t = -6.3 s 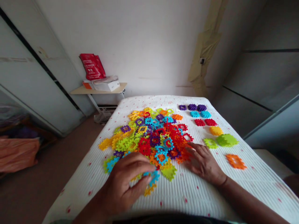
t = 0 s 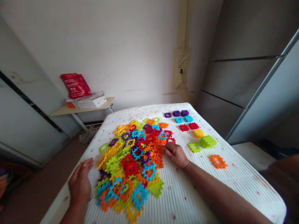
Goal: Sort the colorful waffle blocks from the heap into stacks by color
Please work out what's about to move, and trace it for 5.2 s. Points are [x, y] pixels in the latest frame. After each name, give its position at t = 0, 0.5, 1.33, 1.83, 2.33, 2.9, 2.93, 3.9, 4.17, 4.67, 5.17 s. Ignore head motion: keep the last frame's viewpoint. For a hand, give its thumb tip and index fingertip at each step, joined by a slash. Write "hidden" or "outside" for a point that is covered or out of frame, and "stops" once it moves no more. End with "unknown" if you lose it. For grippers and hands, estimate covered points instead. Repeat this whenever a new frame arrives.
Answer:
orange window waffle block: [150, 122] [150, 122] hidden hidden hidden hidden hidden [144, 173] [151, 171] [213, 166] [220, 162]
right hand: [164, 148]/[164, 153] [163, 150]/[163, 154] [161, 152]/[162, 157] [162, 152]/[162, 157] [162, 151]/[162, 155] [162, 151]/[162, 155] [162, 151]/[162, 155] [148, 187]/[146, 160] [149, 185]/[147, 159] [215, 172]/[203, 157] [226, 169]/[213, 157]

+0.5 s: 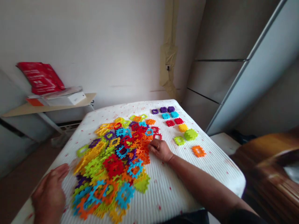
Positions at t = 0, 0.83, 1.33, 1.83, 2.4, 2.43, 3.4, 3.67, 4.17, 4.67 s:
orange window waffle block: [137, 119] hidden hidden hidden hidden hidden [128, 172] [136, 169] [195, 156] [201, 153]
right hand: [150, 146]/[150, 150] [148, 149]/[149, 153] [148, 149]/[149, 154] [149, 147]/[149, 152] [149, 147]/[149, 151] [149, 147]/[149, 151] [133, 186]/[130, 158] [134, 183]/[132, 157] [197, 162]/[187, 150] [206, 158]/[196, 149]

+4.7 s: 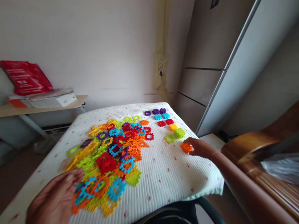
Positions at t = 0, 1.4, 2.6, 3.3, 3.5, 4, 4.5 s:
orange window waffle block: hidden hidden [146, 152] [171, 153] [189, 146] [186, 147] hidden
left hand: [74, 176]/[73, 172] [149, 123]/[148, 120] [141, 157]/[150, 139] [139, 165]/[143, 146] [123, 161]/[116, 142] [61, 171]/[56, 160] [74, 157]/[76, 156]
right hand: [191, 153]/[183, 145] [160, 157]/[163, 162] [156, 162]/[154, 145] [177, 159]/[168, 148] [193, 150]/[185, 142] [189, 151]/[184, 144] [173, 156]/[170, 150]

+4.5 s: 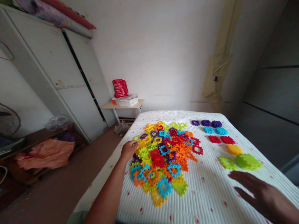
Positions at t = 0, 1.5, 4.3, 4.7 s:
left hand: [138, 143]/[139, 143] [150, 138]/[151, 136] unknown
right hand: [237, 188]/[230, 178] [205, 177]/[203, 180] [240, 152]/[227, 143] unknown

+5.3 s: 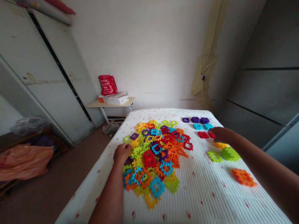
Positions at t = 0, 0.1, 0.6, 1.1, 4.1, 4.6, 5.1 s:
solid yellow waffle block: [134, 144] [134, 144] [135, 144] [134, 141] [218, 142] [219, 142] [221, 142]
yellow open-frame waffle block: hidden hidden hidden hidden hidden [133, 146] [129, 139]
left hand: [131, 145]/[131, 147] [132, 146]/[132, 147] [136, 145]/[133, 144] [130, 142]/[129, 142] [129, 148]/[129, 144] [132, 147]/[130, 146] [130, 142]/[126, 142]
right hand: [214, 139]/[207, 135] [210, 141]/[202, 136] [178, 153]/[178, 155] [177, 154]/[177, 157] [219, 138]/[217, 135] [205, 143]/[200, 136] [176, 159]/[178, 162]

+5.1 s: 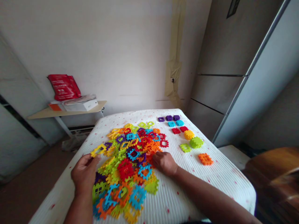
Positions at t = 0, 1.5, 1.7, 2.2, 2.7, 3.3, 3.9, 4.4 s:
yellow open-frame waffle block: [99, 151] [107, 154] [110, 156] [122, 149] [133, 143] [133, 143] hidden hidden
yellow window waffle block: hidden hidden hidden hidden hidden [130, 124] [142, 153] [145, 158]
left hand: [100, 155]/[95, 155] [104, 157]/[103, 156] [104, 161]/[109, 155] [114, 131]/[114, 131] unknown
right hand: [154, 159]/[156, 162] [156, 156]/[156, 159] [156, 157]/[156, 160] [155, 158]/[156, 162] [155, 157]/[156, 163] [156, 158]/[157, 163] [156, 158]/[155, 162] [150, 166]/[149, 152]

